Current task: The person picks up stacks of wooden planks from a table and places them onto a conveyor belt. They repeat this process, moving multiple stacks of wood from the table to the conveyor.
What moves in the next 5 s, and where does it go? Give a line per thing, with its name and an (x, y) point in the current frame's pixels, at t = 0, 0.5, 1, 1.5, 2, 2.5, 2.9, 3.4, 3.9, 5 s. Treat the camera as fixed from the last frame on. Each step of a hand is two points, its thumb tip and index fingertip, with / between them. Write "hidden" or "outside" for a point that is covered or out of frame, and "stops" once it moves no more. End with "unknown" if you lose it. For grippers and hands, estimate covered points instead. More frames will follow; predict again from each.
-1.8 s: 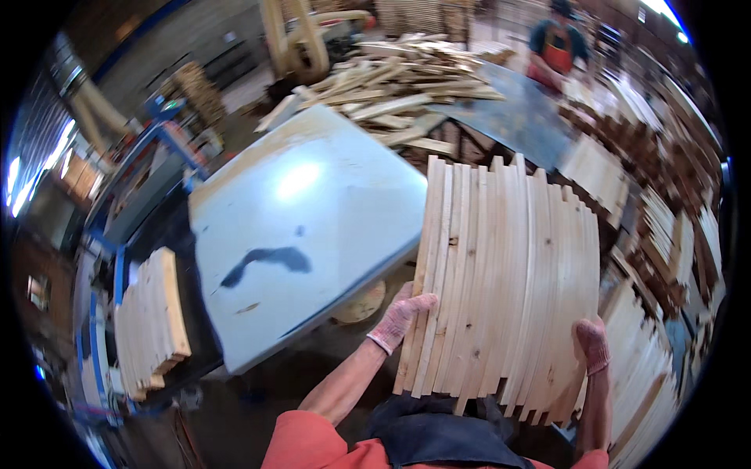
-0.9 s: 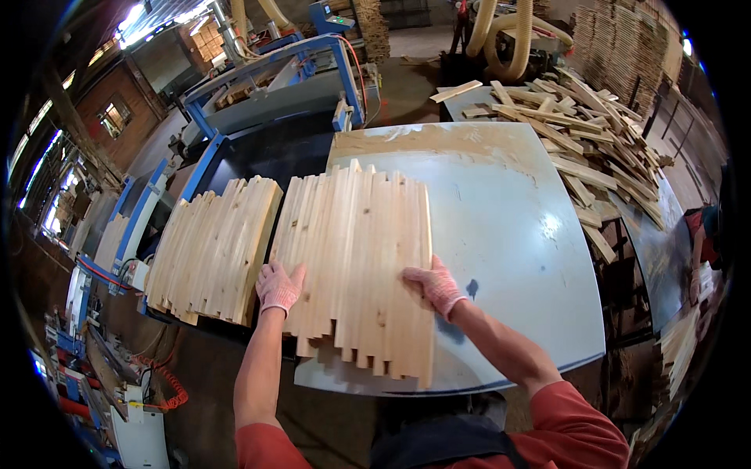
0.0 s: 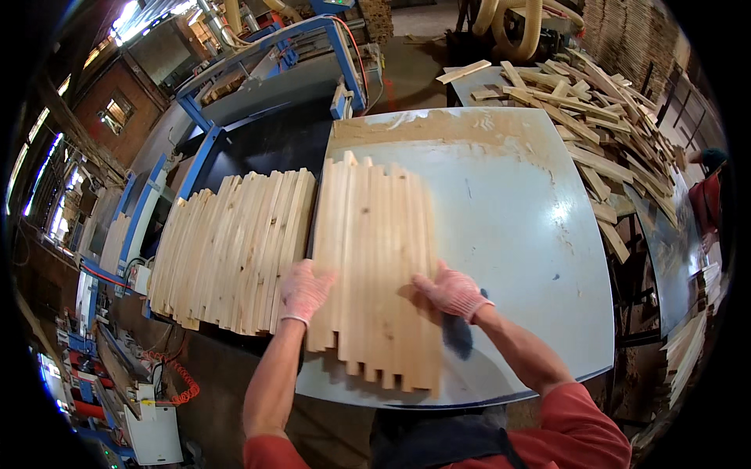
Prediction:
wide stack of wooden planks: (375, 270) (432, 272) (432, 272) (432, 272) (432, 272) (432, 272) (432, 272) (432, 272) (432, 272) hidden
long row of wooden planks: (229, 250) (229, 250) (211, 257) (279, 141) (279, 141) (279, 141) (279, 141) (279, 141) hidden hidden
single pale wooden plank: hidden hidden (316, 260) (312, 276) (309, 244) (310, 232) (310, 145) hidden hidden hidden
left hand: (334, 273)/(313, 268) (261, 291)/(268, 280) (148, 283)/(133, 276) (145, 282)/(134, 274) (143, 267)/(139, 263) (171, 320)/(175, 311) (187, 342)/(189, 333) (233, 341)/(253, 333) outside (638, 399)/(635, 396)
right hand: (416, 277)/(444, 273) (433, 257)/(462, 229) (313, 274)/(322, 275) (306, 288)/(323, 263) (354, 274)/(359, 254) (308, 283)/(326, 274) (311, 175)/(323, 162) (261, 313)/(265, 305) outside/(486, 450) (640, 419)/(635, 420)

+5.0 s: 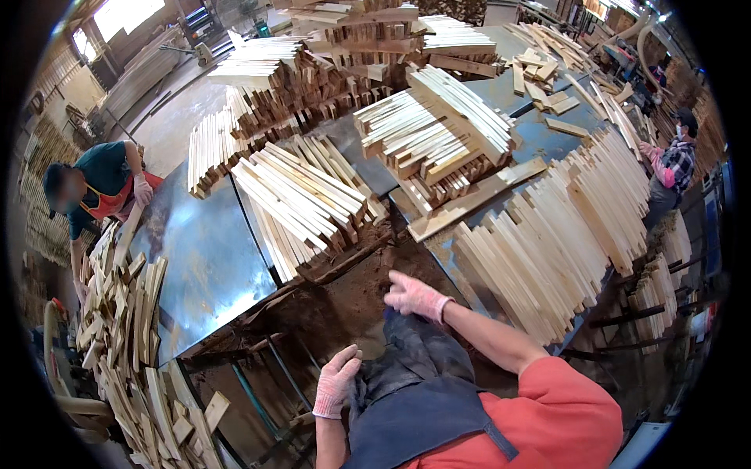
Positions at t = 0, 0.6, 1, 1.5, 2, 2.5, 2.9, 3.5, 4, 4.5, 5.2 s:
single tan wooden plank: hidden (316, 183) (316, 182) (316, 182) (311, 169) (395, 131) (451, 112) stops
bundle of pale wooden planks: (299, 193) (299, 193) (299, 193) (299, 193) (299, 193) (299, 193) (299, 193) (299, 193) (299, 193) (299, 193) (280, 194)
left hand: (357, 361)/(355, 348) (315, 262)/(320, 263) (262, 172)/(253, 169) (272, 159)/(266, 157) (267, 131)/(272, 133) (295, 128)/(294, 126) (255, 197)/(253, 198) (274, 260)/(267, 267) (283, 257)/(269, 262) (282, 258)/(268, 263) (281, 228)/(264, 238)
right hand: (386, 300)/(390, 276) (354, 217)/(375, 206) (360, 219)/(385, 209) (360, 228)/(384, 213) (375, 204)/(383, 217) (427, 162)/(434, 164) (477, 139)/(478, 129) (357, 176)/(364, 173) (346, 183)/(366, 175) (331, 189)/(346, 191) (290, 189)/(307, 189)

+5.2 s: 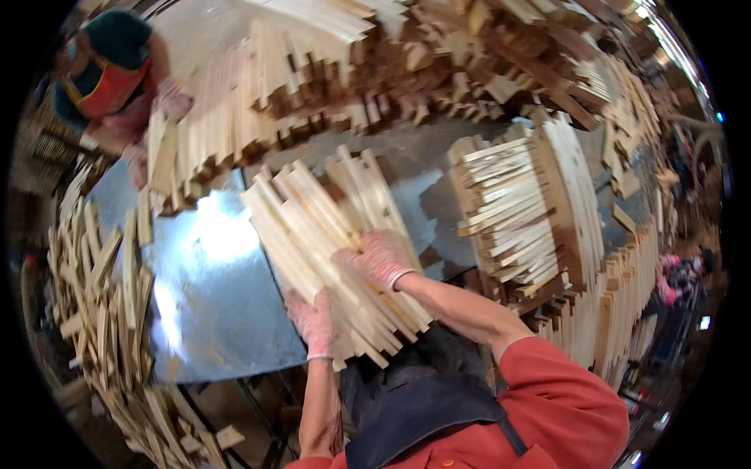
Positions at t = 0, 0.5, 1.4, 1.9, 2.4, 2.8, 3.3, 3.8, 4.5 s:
bundle of pale wooden planks: (329, 260) (422, 245) (521, 209) (530, 199) stops
plank bundle with an orange strip: outside outside outside outside (308, 4) (304, 3) (300, 39) stops
left hand: (320, 292)/(291, 291) (413, 289)/(379, 259) (533, 241)/(506, 228) (338, 131)/(324, 124) (306, 35)/(281, 47) (292, 36)/(293, 45) (254, 83)/(240, 88) (258, 88)/(266, 87) (261, 82)/(259, 80)
right hand: (344, 253)/(363, 244) (447, 235)/(455, 229) (544, 210)/(554, 199) (439, 118)/(441, 90) (382, 4)/outside outside (362, 48)/(385, 39) (350, 36)/(362, 44) (296, 69)/(302, 18)

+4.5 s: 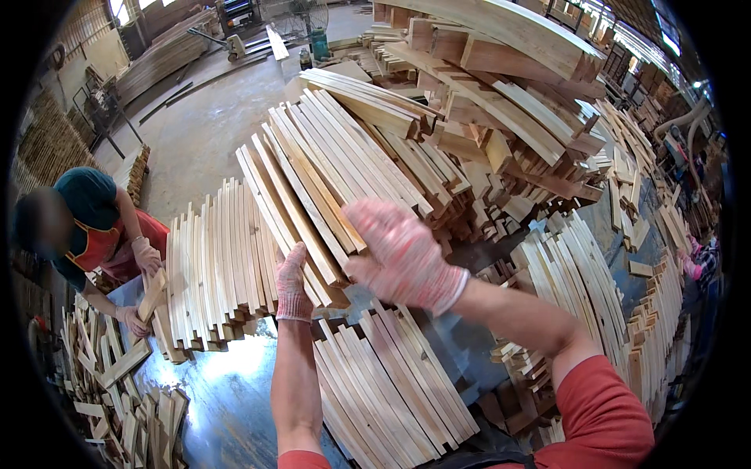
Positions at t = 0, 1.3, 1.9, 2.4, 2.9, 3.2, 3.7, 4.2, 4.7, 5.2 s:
plank bundle with an orange strip: (329, 188) (364, 263) (378, 384) (385, 401) (405, 404) (398, 406) (398, 406) (398, 406) (385, 397) (390, 414)
thin bunch of pale planks: hidden hidden hidden hidden (387, 444) (532, 359) (530, 342) (540, 336) stops
left hand: (301, 244)/(295, 233) (329, 320)/(306, 288) (405, 463)/(352, 440) (411, 453)/(376, 441) (422, 458)/(377, 450) (535, 375)/(505, 354) (551, 367)/(525, 353) (502, 396)/(474, 383) (392, 430)/(358, 432) (401, 461)/(359, 449)
right hand: (351, 263)/(350, 205) (404, 237)/(412, 222) (427, 390)/(422, 331) (414, 398)/(417, 368) (448, 450)/(448, 413) (564, 381)/(577, 350) (606, 315)/(619, 300) (588, 318)/(599, 296) (393, 376)/(410, 364) (398, 407)/(409, 386)

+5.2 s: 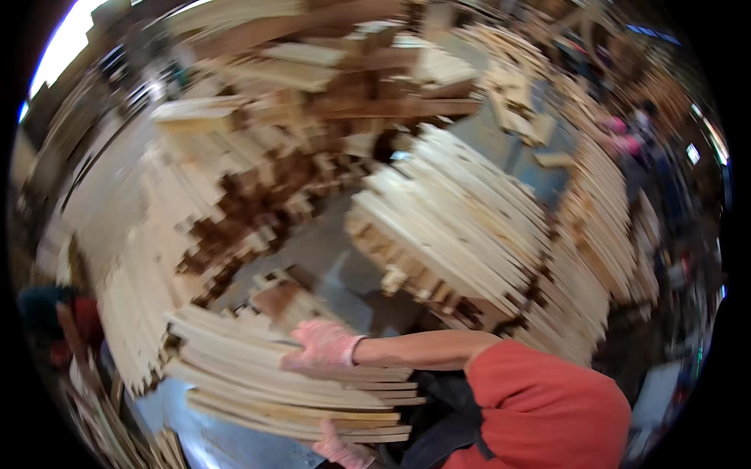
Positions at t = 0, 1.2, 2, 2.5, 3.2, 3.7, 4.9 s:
plank bundle with an orange strip: (287, 375) (494, 248) (491, 241) stops
small bundle of yellowish planks: (199, 114) (199, 114) (199, 114) (184, 118) (182, 121) (178, 133) (392, 235)
left hand: (328, 422)/(293, 421) (488, 237)/(456, 227) (176, 220)/(154, 223) (188, 217)/(171, 222) (187, 219)/(169, 223) (189, 220)/(171, 225) (371, 256)/(365, 242)
right hand: (287, 366)/(302, 346) (514, 272)/(521, 260) (226, 166)/(229, 130) (211, 126)/(219, 93) (216, 128)/(217, 99) (196, 155)/(200, 126) (397, 367)/(408, 299)

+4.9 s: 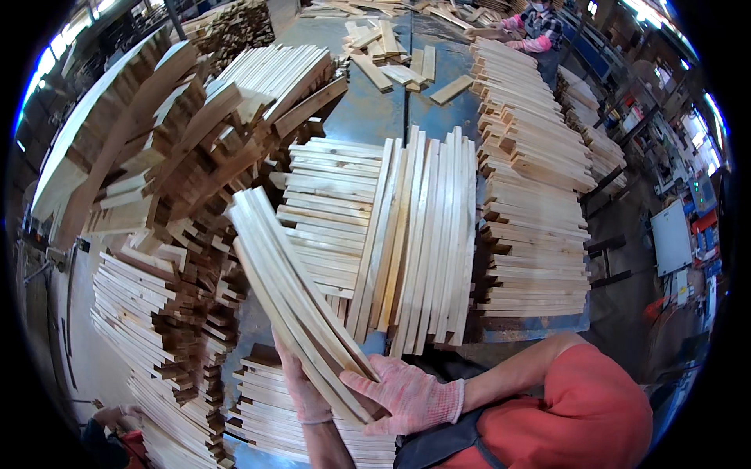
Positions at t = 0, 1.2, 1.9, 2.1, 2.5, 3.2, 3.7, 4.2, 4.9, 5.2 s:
small bundle of yellowish planks: (303, 305) (350, 223) (350, 223) (350, 223) (350, 223) (350, 223) (350, 223) (350, 223) hidden hidden
thin bunch of pale planks: hidden (123, 356) (120, 353) (121, 347) (134, 354) (265, 321) (313, 215) (286, 238) hidden hidden
left hand: (287, 350)/(286, 320) (181, 337)/(153, 345) (173, 370)/(146, 356) (165, 370)/(144, 360) (138, 364)/(140, 363) (297, 419)/(246, 390) (320, 263)/(288, 231) (199, 335)/(172, 334) (195, 344)/(164, 354) (190, 348)/(161, 354)
right hand: (368, 424)/(343, 368) (408, 294)/(410, 254) (417, 291)/(411, 254) (413, 296)/(408, 260) (400, 302)/(402, 267) (412, 294)/(415, 253) (463, 242)/(462, 233) (305, 288)/(295, 255) (169, 256)/(183, 237) (167, 271)/(172, 243)

